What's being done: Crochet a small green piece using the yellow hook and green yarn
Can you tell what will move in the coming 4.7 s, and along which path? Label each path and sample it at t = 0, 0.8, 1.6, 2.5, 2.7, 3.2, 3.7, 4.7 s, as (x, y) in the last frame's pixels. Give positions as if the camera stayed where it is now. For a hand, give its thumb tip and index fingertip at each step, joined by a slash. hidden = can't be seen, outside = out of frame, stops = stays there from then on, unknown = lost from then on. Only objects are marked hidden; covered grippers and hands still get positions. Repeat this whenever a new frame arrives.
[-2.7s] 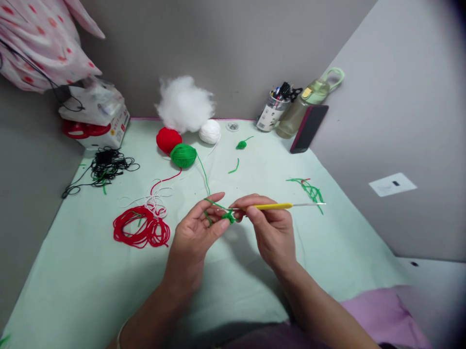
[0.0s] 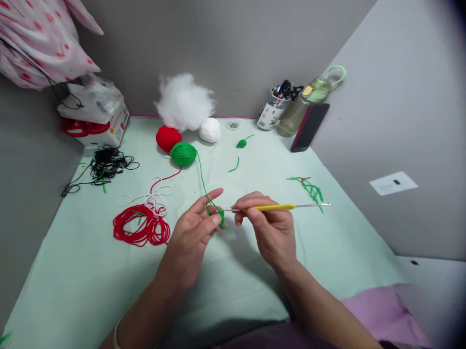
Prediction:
yellow-handled crochet hook: (273, 207) (269, 205) (282, 237) (258, 244) (280, 216) (271, 200) (285, 216) (270, 230)
right hand: (248, 209)/(239, 208) (246, 208)/(237, 207) (247, 226)/(233, 224) (234, 223)/(221, 217) (249, 213)/(237, 209) (253, 203)/(241, 206) (258, 215)/(242, 216) (238, 222)/(226, 224)

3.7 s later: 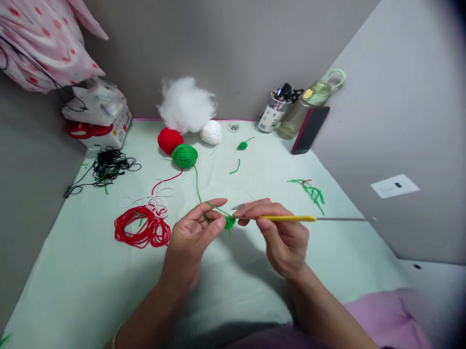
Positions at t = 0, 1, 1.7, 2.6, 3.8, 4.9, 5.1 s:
yellow-handled crochet hook: (287, 218) (272, 232) (257, 212) (250, 210) (248, 216) (251, 224) (250, 222)
small green crochet piece in progress: (229, 222) (226, 219) (225, 217) (223, 212) (222, 212) (222, 218) (221, 217)
left hand: (226, 215)/(223, 202) (224, 213)/(217, 199) (223, 215)/(218, 196) (221, 216)/(216, 198) (214, 213)/(216, 222) (217, 208)/(213, 224) (212, 205)/(210, 219)
right hand: (260, 217)/(243, 218) (239, 224)/(228, 226) (230, 216)/(230, 210) (223, 209)/(223, 208) (217, 217)/(225, 211) (227, 226)/(231, 221) (224, 222)/(225, 218)

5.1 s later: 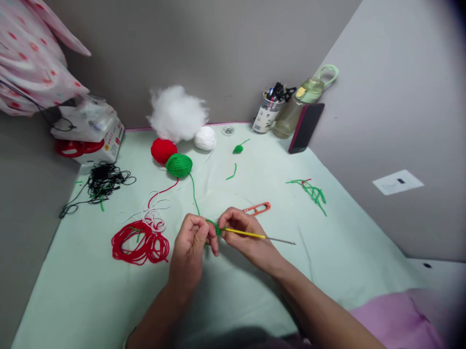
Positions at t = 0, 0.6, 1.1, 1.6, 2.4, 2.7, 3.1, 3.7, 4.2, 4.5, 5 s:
yellow-handled crochet hook: (248, 234) (249, 239) (246, 231) (252, 233) (233, 245) (218, 234) (203, 243) (208, 242) (205, 240) stops
small green crochet piece in progress: (218, 230) (221, 230) (219, 225) (223, 224) (222, 224) (222, 225) (210, 221) (218, 225) (214, 221) (217, 219) (211, 223)
left hand: (207, 218)/(206, 232) (216, 227)/(209, 241) (214, 221)/(213, 236) (220, 224)/(213, 236) (242, 238)/(224, 235) (231, 232)/(219, 225) (212, 220)/(209, 219) (217, 221)/(211, 219) (212, 221)/(211, 226) (215, 225)/(218, 224) (212, 217)/(209, 220)
right hand: (221, 235)/(222, 230) (227, 240)/(228, 236) (219, 231)/(225, 229) (229, 231)/(230, 228) (234, 219)/(223, 223) (229, 222)/(215, 221) (230, 214)/(225, 218) (220, 220)/(223, 223) (220, 217)/(223, 216) (218, 218)/(222, 221) (213, 239)/(205, 241)

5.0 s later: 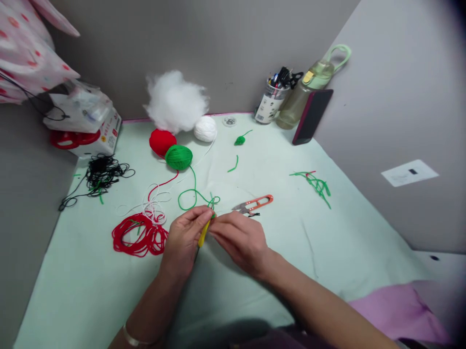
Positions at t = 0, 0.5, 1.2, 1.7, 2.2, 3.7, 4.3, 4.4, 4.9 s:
yellow-handled crochet hook: (204, 233) (206, 234) (209, 237) (219, 236) hidden (218, 241) (225, 243) (226, 240) (228, 228)
small green crochet piece in progress: (213, 215) (222, 210) (214, 212) (216, 212) (217, 218) (214, 212) (215, 211) (216, 210) (219, 217)
left hand: (213, 210)/(211, 213) (222, 220)/(220, 218) (218, 212)/(212, 216) (219, 214)/(211, 214) (217, 219)/(215, 217) (216, 214)/(218, 216) (213, 216)/(211, 214) (213, 217)/(212, 214) (214, 215)/(218, 217)
right hand: (215, 232)/(206, 233) (222, 211)/(225, 213) (217, 227)/(205, 226) (221, 218)/(213, 219) (223, 213)/(215, 215) (220, 228)/(209, 229) (219, 220)/(210, 220) (221, 217)/(212, 218) (222, 212)/(219, 217)

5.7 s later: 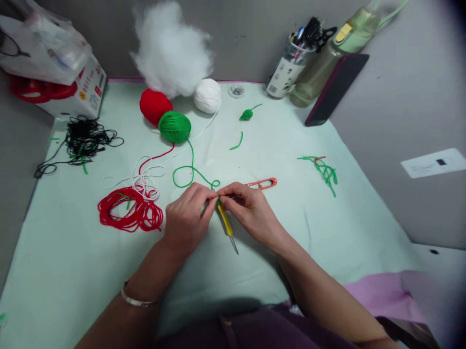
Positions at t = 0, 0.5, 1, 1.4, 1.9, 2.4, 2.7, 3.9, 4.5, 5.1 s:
yellow-handled crochet hook: (225, 220) (223, 217) (219, 216) (220, 216) (222, 219) (219, 219) (214, 218) (211, 209) (217, 214) (245, 216)
small green crochet piece in progress: (218, 201) (217, 196) (215, 194) (216, 197) (214, 199) (215, 200) (211, 200) (206, 189) (212, 192) (217, 188)
orange thread snips: (258, 184) (258, 184) (258, 184) (258, 184) (258, 184) (258, 184) (258, 184) (234, 189) (250, 178) (249, 168)
left hand: (214, 196)/(215, 200) (214, 197)/(211, 199) (216, 194)/(214, 194) (218, 193)/(214, 195) (213, 195)/(214, 195) (218, 194)/(209, 191) (216, 194)/(202, 191) (214, 194)/(200, 182) (220, 197)/(204, 186) (215, 188)/(208, 186)
right hand: (222, 198)/(216, 199) (219, 199)/(217, 197) (218, 198)/(216, 197) (221, 197)/(220, 200) (221, 199)/(221, 200) (222, 199)/(222, 206) (232, 194)/(229, 199) (227, 194)/(222, 191) (239, 182)/(239, 172) (228, 196)/(206, 192)

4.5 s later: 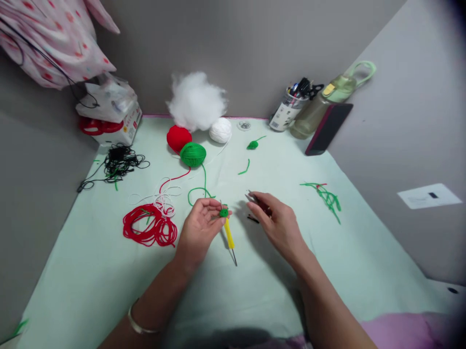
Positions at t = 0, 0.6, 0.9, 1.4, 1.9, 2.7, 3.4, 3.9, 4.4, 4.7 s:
yellow-handled crochet hook: (229, 233) (255, 235) (271, 209) (296, 223) (309, 194) (316, 224) (319, 216) (323, 219) (328, 243) (323, 209)
small green crochet piece in progress: (224, 212) (231, 210) (236, 208) (267, 256) (272, 201) (264, 200) (257, 189) (259, 194) (265, 202) (263, 196)
orange thread snips: (258, 202) (256, 192) stops
left hand: (231, 218)/(217, 207) (231, 210)/(224, 207) (239, 224)/(230, 214) (211, 159)/(211, 179) (62, 107)/(201, 163) (268, 193)/(256, 173) (256, 187)/(244, 168) (256, 188)/(245, 167) (272, 192)/(260, 176) (272, 194)/(251, 169)
right hand: (248, 205)/(247, 196) (241, 218)/(223, 213) (242, 204)/(235, 204) (272, 232)/(258, 242) (283, 188)/(270, 196) (273, 205)/(264, 188) (276, 200)/(269, 194) (278, 200)/(268, 194) (276, 214)/(279, 200) (285, 203)/(275, 202)

